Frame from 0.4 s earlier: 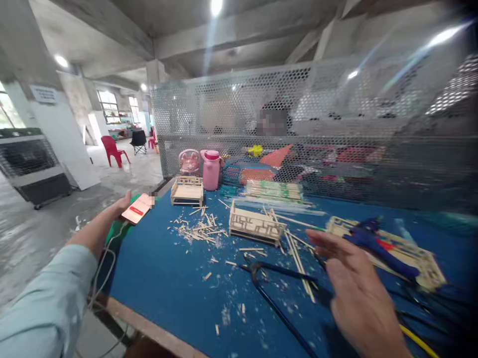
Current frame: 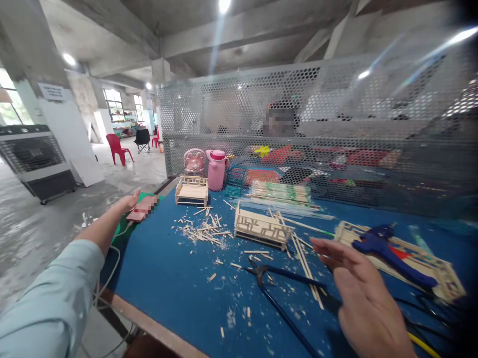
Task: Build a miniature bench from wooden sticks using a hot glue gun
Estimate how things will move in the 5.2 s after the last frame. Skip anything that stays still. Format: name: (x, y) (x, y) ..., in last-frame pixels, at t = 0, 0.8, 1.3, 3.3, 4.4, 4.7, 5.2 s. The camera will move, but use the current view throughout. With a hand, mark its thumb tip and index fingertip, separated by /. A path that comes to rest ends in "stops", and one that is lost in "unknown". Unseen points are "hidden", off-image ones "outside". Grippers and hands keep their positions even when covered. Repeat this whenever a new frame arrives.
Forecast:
miniature wooden stick bench: (261, 228) (261, 230) (253, 205) (244, 226) (252, 242) (244, 232) (240, 223)
blue-handled cutting pliers: (275, 284) (275, 284) (275, 284) (275, 284) (275, 284) (275, 284) (268, 275)
left hand: (143, 192)/(140, 189) (243, 229)/(244, 223) (232, 199)/(225, 204) (220, 219)/(221, 221) (233, 240)/(230, 242) (226, 225)/(221, 225) (223, 222)/(217, 225)
right hand: (331, 258)/(316, 240) (305, 327)/(304, 335) (293, 287)/(304, 294) unknown

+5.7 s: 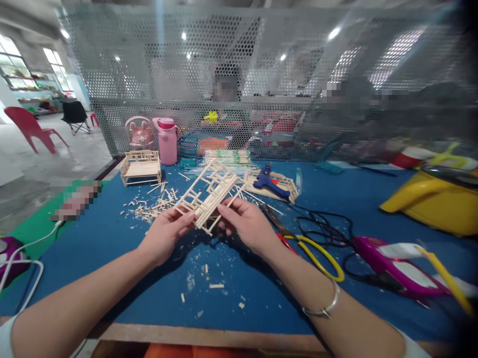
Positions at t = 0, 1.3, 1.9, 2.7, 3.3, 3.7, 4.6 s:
miniature wooden stick bench: (210, 195) (193, 188) stops
blue-handled cutting pliers: hidden (226, 226) (254, 183) (229, 195) (245, 198) (223, 221) (216, 228)
short wooden stick: (213, 216) (213, 216) (213, 217) (219, 225) (214, 211) (202, 204) (201, 214)
left hand: (197, 212)/(194, 215) (178, 188)/(176, 183) (204, 214)/(204, 218) (207, 222)/(206, 240) (209, 215)/(212, 230) (208, 210)/(208, 218) (204, 216)/(197, 237)
right hand: (216, 205)/(216, 209) (236, 245)/(242, 248) (257, 192)/(263, 202) (238, 207)/(245, 220) (242, 237)/(226, 194) (241, 238)/(216, 210) (228, 240)/(216, 232)

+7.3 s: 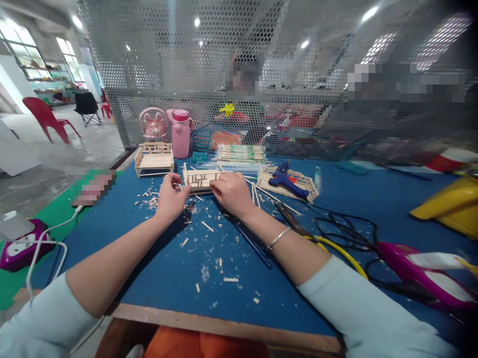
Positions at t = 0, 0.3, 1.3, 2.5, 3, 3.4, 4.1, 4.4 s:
miniature wooden stick bench: (202, 180) (202, 180) (207, 175) (217, 185) (217, 184) (218, 185) (217, 182) (215, 186)
short wooden stick: (211, 186) (216, 187) (239, 193) (215, 207) (214, 206) (215, 207) (216, 206) (231, 204)
left hand: (189, 186)/(180, 179) (193, 191)/(180, 167) (200, 174)/(201, 173) (217, 211)/(218, 213) (219, 207)/(217, 208) (220, 212)/(217, 209) (218, 214)/(219, 202) (205, 209)/(199, 194)
right hand: (211, 184)/(212, 188) (209, 183)/(210, 188) (239, 195)/(238, 198) (217, 210)/(211, 211) (216, 212)/(212, 211) (216, 210)/(212, 212) (218, 210)/(214, 211) (237, 209)/(232, 211)

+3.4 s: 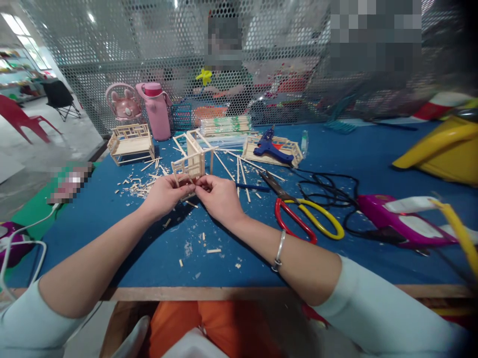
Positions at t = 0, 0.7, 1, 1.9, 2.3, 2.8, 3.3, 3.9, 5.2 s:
blue-handled cutting pliers: (251, 188) (251, 188) (251, 188) (227, 197) (238, 176) (206, 145) (211, 149) (199, 181) (197, 192)
short wooden stick: (196, 184) (196, 183) (211, 178) (198, 191) (197, 188) (215, 203) (220, 212) (184, 171) (194, 188)
left hand: (199, 188)/(198, 186) (198, 189)/(200, 178) (185, 186)/(179, 173) (201, 194)/(198, 204) (198, 189)/(197, 199) (216, 204)/(216, 215) (219, 212)/(221, 224) (181, 174)/(188, 185) (192, 184)/(180, 206)
right hand: (197, 186)/(194, 189) (199, 187)/(196, 188) (217, 182)/(213, 185) (224, 208)/(239, 206) (251, 181)/(256, 186) (231, 166)/(245, 180) (230, 222)/(198, 170) (236, 209)/(202, 174) (226, 206)/(210, 193)

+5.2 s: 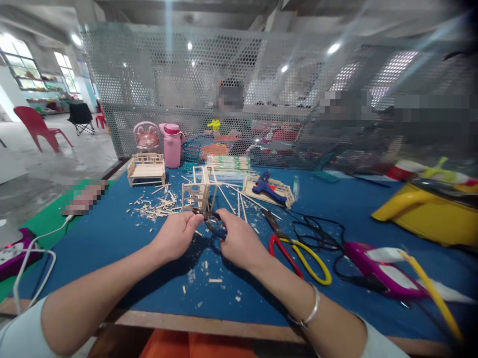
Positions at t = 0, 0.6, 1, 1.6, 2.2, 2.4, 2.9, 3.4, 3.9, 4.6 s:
blue-handled cutting pliers: (214, 223) (241, 195) (224, 218) (219, 222) stops
red and yellow scissors: (285, 243) (285, 243) (285, 243) (280, 238) (292, 251) (284, 253) (226, 258) (227, 259) (219, 260) (247, 248)
short wooden stick: (202, 217) (200, 213) (202, 217) (206, 221) (205, 213) (205, 216) (207, 220) (208, 227) (208, 227) (212, 227)
left hand: (202, 213)/(189, 232) (202, 218)/(199, 236) (204, 222)/(200, 240) (208, 224)/(202, 242) (204, 215)/(200, 237) (204, 219)/(199, 241) (205, 221)/(197, 242) (208, 228)/(208, 249) (207, 228)/(209, 252) (214, 231)/(208, 249)
right hand: (227, 237)/(214, 223) (242, 216)/(238, 201) (223, 227)/(229, 203) (278, 247)/(278, 231) (288, 257)/(292, 233) (269, 265)/(263, 239) (220, 260)/(213, 252) (221, 264)/(209, 250) (215, 267)/(211, 259) (239, 252)/(244, 236)

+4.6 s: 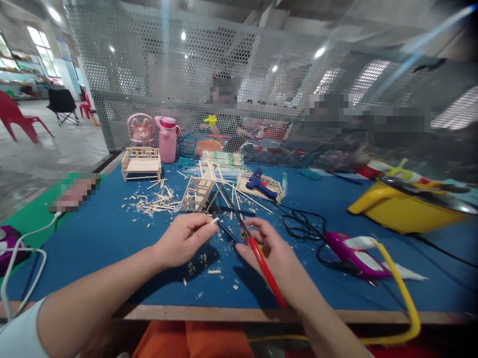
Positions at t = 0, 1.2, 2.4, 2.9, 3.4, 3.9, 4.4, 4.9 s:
miniature wooden stick bench: (199, 190) (199, 190) (215, 200) (211, 198) (211, 201) stops
red and yellow scissors: (250, 241) (287, 236) stops
short wooden stick: (214, 221) (207, 209) (234, 198) (212, 205) (207, 207) (208, 209) (221, 203) (212, 206)
left hand: (217, 225)/(210, 242) (201, 209)/(197, 211) (213, 206)/(212, 195) (215, 210)/(214, 197) (216, 212)/(214, 197) (215, 204)/(213, 200) (215, 210)/(209, 194) (214, 215)/(211, 199)
right hand: (239, 244)/(242, 229) (207, 203)/(207, 206) (239, 196)/(231, 195) (214, 207)/(209, 202) (212, 209)/(212, 197) (211, 213)/(210, 192) (225, 201)/(221, 194) (218, 207)/(211, 207)

